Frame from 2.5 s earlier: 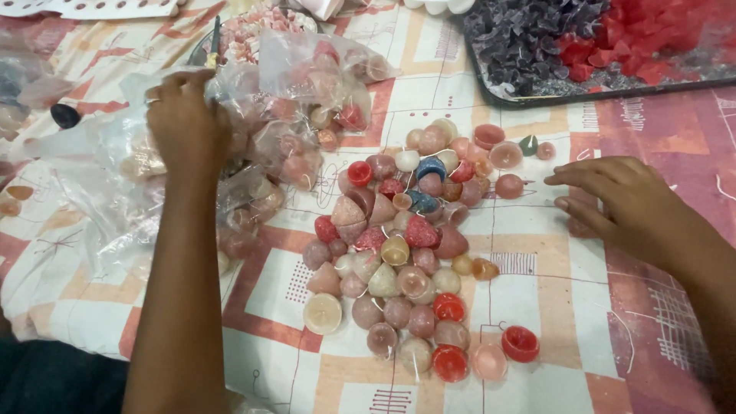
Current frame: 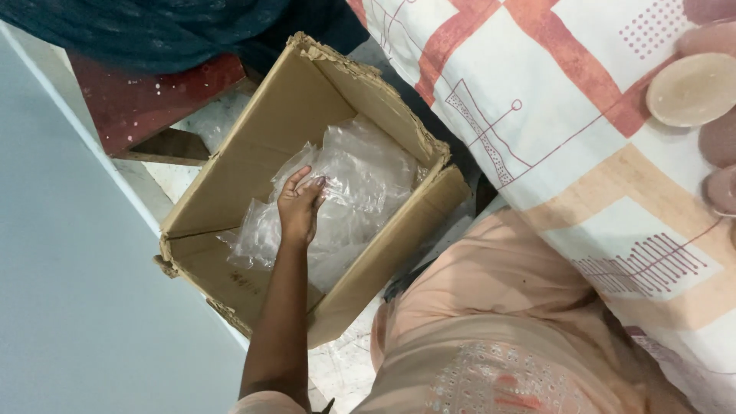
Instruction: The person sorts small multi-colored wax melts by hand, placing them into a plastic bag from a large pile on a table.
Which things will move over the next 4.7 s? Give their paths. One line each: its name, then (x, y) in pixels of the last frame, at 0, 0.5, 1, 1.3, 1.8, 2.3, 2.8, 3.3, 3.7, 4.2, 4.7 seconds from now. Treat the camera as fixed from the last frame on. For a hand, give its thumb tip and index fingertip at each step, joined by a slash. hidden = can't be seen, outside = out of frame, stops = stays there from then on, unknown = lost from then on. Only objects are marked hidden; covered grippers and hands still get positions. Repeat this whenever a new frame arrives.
clear zip bag: (357, 178) (354, 186) (254, 118) hidden outside outside outside hidden outside outside hidden
left hand: (317, 183)/(307, 169) (318, 172)/(310, 164) (246, 131)/(213, 96) unknown

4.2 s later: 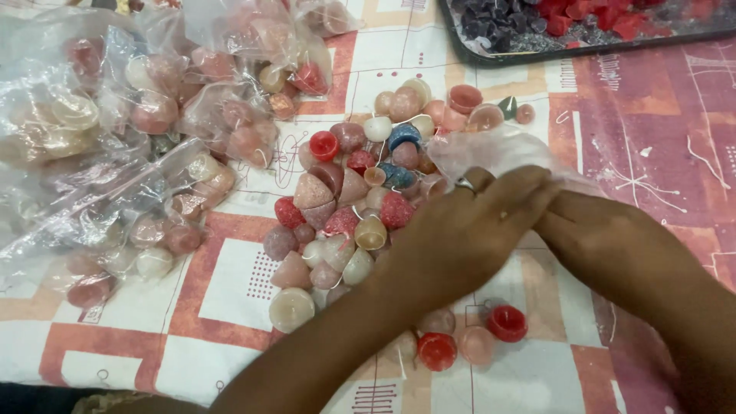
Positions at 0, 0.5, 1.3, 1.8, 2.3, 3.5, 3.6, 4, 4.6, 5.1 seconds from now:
clear zip bag: (500, 155) (363, 13) (408, 29) (405, 36) (460, 100) (492, 128) (490, 127) (466, 139) (486, 143) (487, 138)
cream-white wax melt: (416, 91) (416, 91) (435, 92) (447, 93) (467, 112) (439, 153) (439, 153) hidden hidden hidden
dusty pink cone wax melt: (429, 216) (429, 216) (429, 216) (429, 216) (429, 216) (429, 216) (438, 218) (504, 127) hidden hidden
left hand: (510, 214)/(554, 177) (300, 49)/outside (337, 70)/outside (332, 82)/outside (407, 138)/(453, 55) (413, 165)/(473, 89) (413, 169)/(469, 90) (410, 169)/(481, 93) (429, 155)/(477, 89) (424, 150)/(476, 87)
right hand: (546, 229)/(528, 205) (541, 131)/(533, 113) (419, 81)/(421, 74) (448, 111)/(451, 68) (468, 149)/(461, 90) (432, 238)/(433, 187) (443, 239)/(443, 190) (511, 179)/(512, 107) (437, 240)/(405, 212) (435, 237)/(404, 213)

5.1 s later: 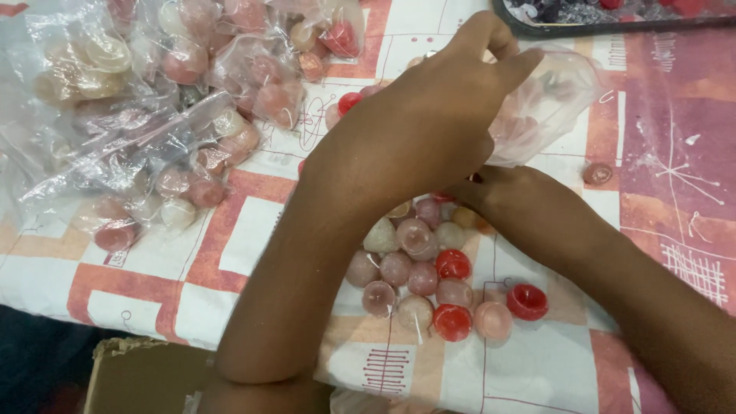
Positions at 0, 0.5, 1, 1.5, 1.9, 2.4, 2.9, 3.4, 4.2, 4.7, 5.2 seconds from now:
clear zip bag: (543, 107) (536, 120) (540, 121) (536, 120) (534, 111) (523, 112) (607, 127) (574, 153) (554, 181) (564, 185) (546, 210)
dusty pink cone wax melt: hidden hidden hidden hidden hidden hidden (587, 211) (526, 198) hidden hidden hidden
red cone wax melt: hidden (549, 96) (501, 152) (499, 153) (498, 151) (578, 166) (666, 182) (587, 199) (591, 198) (592, 200) (569, 219)
off-white cone wax melt: (381, 236) (381, 236) (381, 236) (385, 231) (469, 257) (492, 146) (552, 159) (519, 165) (510, 186) (508, 189) hidden
left hand: (470, 117)/(537, 49) (465, 134)/(544, 64) (488, 127)/(542, 52) (486, 130)/(536, 51) (466, 140)/(535, 57) (447, 127)/(508, 50) (517, 78)/(506, 79) (556, 139)/(533, 102) (528, 139)/(521, 118) (530, 153)/(506, 157) (553, 204)/(537, 171)
right hand: (467, 213)/(436, 186) (569, 131)/(570, 98) (484, 280)/(431, 251) (423, 257)/(391, 240) (507, 289)/(482, 256) (539, 143)/(543, 109) (693, 71)/(711, 41) (674, 136)/(695, 109) (611, 189)/(629, 160) (625, 173)/(627, 141) (569, 217)/(577, 190)

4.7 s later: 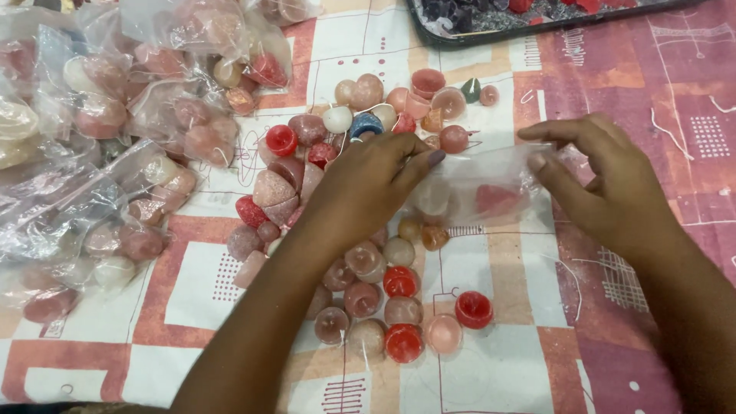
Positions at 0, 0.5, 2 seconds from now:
clear zip bag: (481, 186) (471, 212) (61, 7)
red cone wax melt: (497, 200) (483, 220) (107, 10)
off-white cone wax melt: (431, 197) hidden (63, 28)
left hand: (438, 162)/(424, 166) (469, 207)/(453, 177) (22, 19)/(32, 29)
right hand: (534, 168)/(533, 136) (497, 214)/(501, 188) (512, 177)/(507, 161)

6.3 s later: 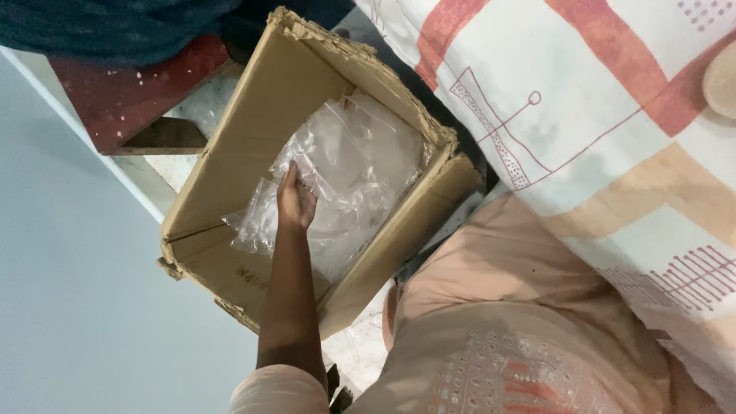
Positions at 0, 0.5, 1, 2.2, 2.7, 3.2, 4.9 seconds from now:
clear zip bag: (345, 161) (346, 193) outside outside hidden hidden outside
left hand: (294, 164)/(301, 157) (288, 184)/(302, 191) unknown

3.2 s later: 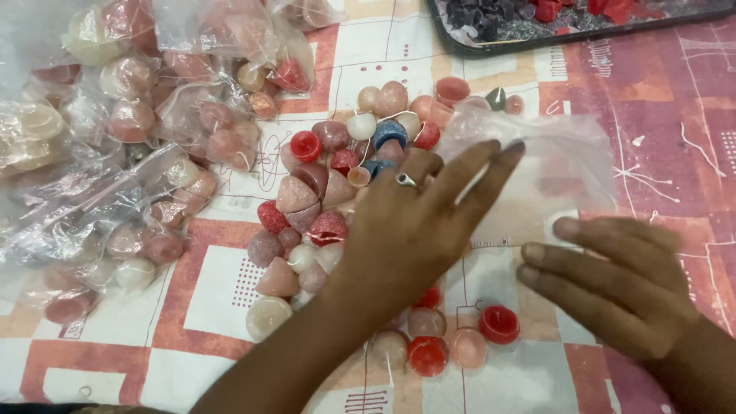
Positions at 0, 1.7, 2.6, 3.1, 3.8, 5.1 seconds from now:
clear zip bag: (529, 167) (493, 211) (511, 210) (496, 185) (512, 200) (515, 230)
pale pink wax melt: (392, 98) (392, 98) (562, 143) (518, 210) (513, 195) hidden
mauve wax melt: (331, 136) (331, 136) (331, 136) (331, 136) (331, 136) (362, 93)
left hand: (459, 187)/(504, 148) (513, 286)/(547, 246) (489, 248)/(537, 207) (472, 231)/(519, 154) (493, 230)/(550, 177) (503, 279)/(556, 230)

